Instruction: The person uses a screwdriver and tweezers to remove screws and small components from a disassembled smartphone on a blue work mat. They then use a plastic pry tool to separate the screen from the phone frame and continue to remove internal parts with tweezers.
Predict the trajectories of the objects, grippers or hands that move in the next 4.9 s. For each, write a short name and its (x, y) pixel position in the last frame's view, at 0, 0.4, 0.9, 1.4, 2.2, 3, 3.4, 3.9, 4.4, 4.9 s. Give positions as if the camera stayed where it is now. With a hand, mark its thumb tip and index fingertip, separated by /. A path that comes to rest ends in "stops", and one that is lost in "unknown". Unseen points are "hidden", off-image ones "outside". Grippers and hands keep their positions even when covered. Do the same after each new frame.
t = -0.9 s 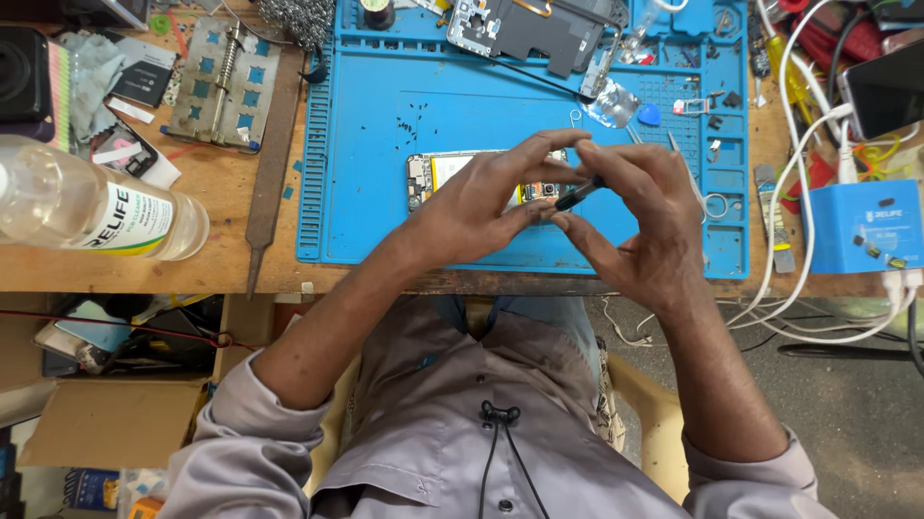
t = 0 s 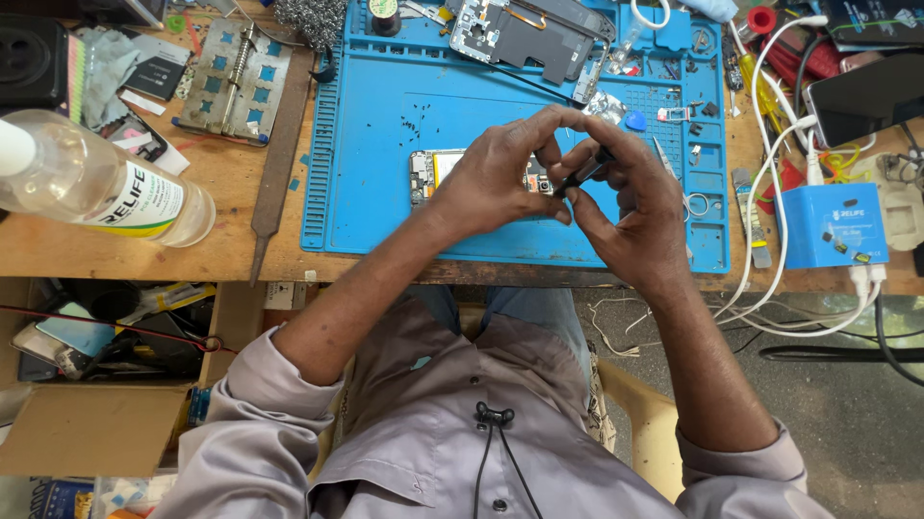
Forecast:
black and silver precision screwdriver: (580, 173) (619, 157) (680, 163) (670, 177) (662, 197) (660, 197) (658, 196) (658, 196) (660, 195) (653, 202)
opened smartphone with exposed battery: (476, 179) (490, 182) stops
left hand: (565, 213)/(586, 124) (533, 203)/(540, 186) (451, 121)/(435, 117) (398, 97)/(399, 106) (399, 160)/(398, 148) (423, 158)/(440, 123) (389, 170)/(398, 168) (385, 140)/(394, 141) (403, 97)/(407, 97) (410, 109)/(429, 83)
right hand: (568, 197)/(592, 118) (595, 178)/(667, 101) (649, 183)/(747, 126) (644, 192)/(726, 136) (637, 205)/(719, 165) (633, 207)/(713, 165) (635, 208)/(715, 165) (635, 206)/(716, 165) (634, 206)/(715, 164) (659, 190)/(731, 144)

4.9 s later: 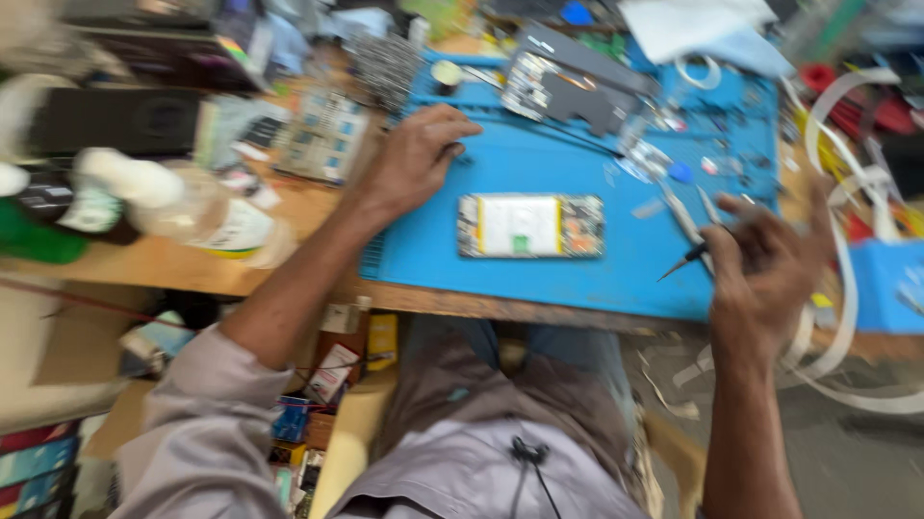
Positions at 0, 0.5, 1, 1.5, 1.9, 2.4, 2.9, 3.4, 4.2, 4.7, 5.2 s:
black and silver precision screwdriver: (700, 251) (664, 249) stops
long silver tweezers: (681, 216) (681, 216) (758, 267) (718, 326) (664, 313) (691, 303) (697, 283) (687, 294) (626, 334) (642, 343) (634, 343)
left hand: (464, 155)/(483, 133) (550, 268)/(566, 186) (548, 265)/(567, 200) (550, 266)/(567, 203) (553, 267)/(570, 204) (550, 267)/(569, 208) (553, 268)/(569, 208) (553, 268)/(570, 206) (553, 264)/(562, 191) stops
right hand: (710, 239)/(789, 197) (697, 249)/(709, 221) (753, 262)/(765, 217) (700, 326)/(692, 291) (657, 302)/(653, 271) (654, 300)/(668, 276) (658, 281)/(687, 268) (646, 286)/(658, 271) (605, 310)/(611, 300) (619, 320)/(632, 301) (613, 318)/(622, 302)

